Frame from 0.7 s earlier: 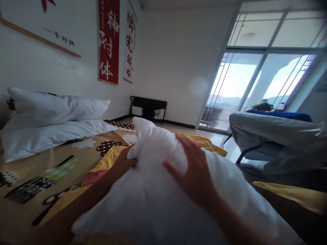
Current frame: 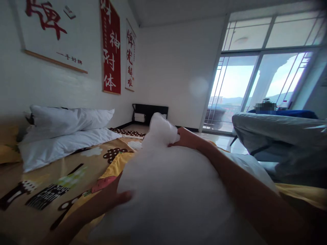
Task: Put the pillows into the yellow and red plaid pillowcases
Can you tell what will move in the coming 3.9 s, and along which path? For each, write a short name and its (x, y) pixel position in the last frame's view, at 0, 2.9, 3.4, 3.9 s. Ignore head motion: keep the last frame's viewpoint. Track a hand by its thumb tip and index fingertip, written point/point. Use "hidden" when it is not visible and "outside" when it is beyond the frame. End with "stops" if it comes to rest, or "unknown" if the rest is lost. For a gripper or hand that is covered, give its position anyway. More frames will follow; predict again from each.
white pillow: (176, 191) (207, 191) (200, 170) (194, 175)
yellow pillowcase with red print: (112, 176) (112, 176) (134, 191) (120, 186)
left hand: (133, 185)/(135, 168) (139, 168)/(140, 167) (156, 207)/(158, 198) (141, 218)/(151, 217)
right hand: (169, 147)/(168, 141) (157, 183)/(152, 169) (181, 139)/(184, 142) (157, 173)/(156, 175)

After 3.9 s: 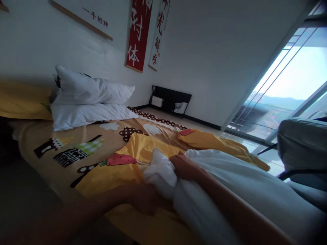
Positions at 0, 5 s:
yellow pillowcase with red print: (135, 174) (158, 180)
left hand: (152, 210)/(163, 212) (202, 201)/(195, 200)

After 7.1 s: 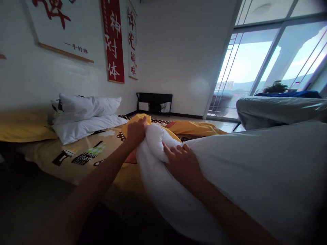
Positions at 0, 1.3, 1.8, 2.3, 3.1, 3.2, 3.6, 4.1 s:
white pillow: (227, 177) (225, 189) (228, 189) (231, 189) (235, 189) (228, 185) (208, 161) hidden
yellow pillowcase with red print: (132, 153) (124, 153) (127, 144) (133, 143) (138, 149) (141, 143) (153, 131) (144, 137)
left hand: (145, 124)/(145, 121) (140, 137)/(143, 130) (152, 133)/(155, 131) (163, 145)/(165, 142) (187, 149)/(185, 144) (176, 146)/(179, 140) (150, 137)/(149, 135) (148, 137)/(150, 137)
right hand: (166, 159)/(163, 143) (157, 163)/(156, 138) unknown

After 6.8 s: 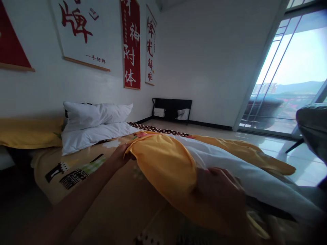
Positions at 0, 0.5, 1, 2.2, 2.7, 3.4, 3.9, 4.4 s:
white pillow: (225, 169) (218, 175) (229, 161) (234, 160) (235, 164) (236, 170) (230, 184) (208, 187)
yellow pillowcase with red print: (163, 167) (156, 163) (172, 155) (180, 164) (182, 166) (179, 186) (157, 183) (145, 148)
left hand: (137, 145)/(139, 144) (132, 138)/(135, 138) (127, 135)/(125, 140) (137, 146)/(144, 144) (135, 142)/(130, 143) (126, 180)/(116, 181) (123, 171)/(113, 174) (129, 170)/(130, 166)
right hand: (204, 175)/(203, 173) (180, 191)/(172, 188) (217, 170)/(213, 164) (229, 165)/(228, 169) unknown

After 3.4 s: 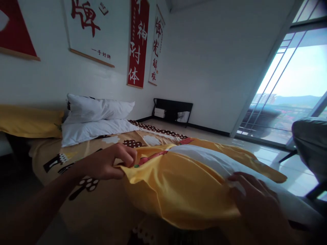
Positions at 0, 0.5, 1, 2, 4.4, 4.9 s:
white pillow: (232, 174) (225, 184) (201, 186) (194, 178) (182, 174) (184, 171)
yellow pillowcase with red print: (179, 184) (157, 179) (146, 146) (138, 164) (134, 166) (140, 161)
left hand: (131, 173)/(121, 173) (127, 165)/(118, 166) (130, 165)/(131, 161) (132, 173)/(133, 176) (121, 161)/(124, 157) (129, 155)/(131, 150)
right hand: (230, 189)/(223, 184) (181, 197)/(169, 179) (143, 169)/(141, 155) (163, 172)/(160, 164) (159, 191)/(151, 180) (133, 152)/(129, 151)

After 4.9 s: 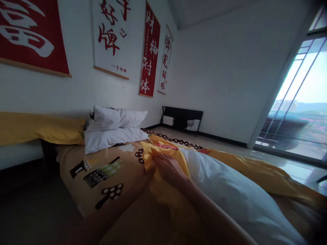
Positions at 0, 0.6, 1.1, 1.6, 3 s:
yellow pillowcase with red print: (166, 174) (169, 180) (170, 181) (169, 180) (168, 178)
left hand: (155, 167)/(154, 161) (153, 166)/(158, 162) (154, 162)/(159, 165) (158, 167)/(160, 163) (159, 172)/(161, 169)
right hand: (159, 164)/(154, 162) (159, 157)/(161, 161) (157, 162)/(159, 167) unknown

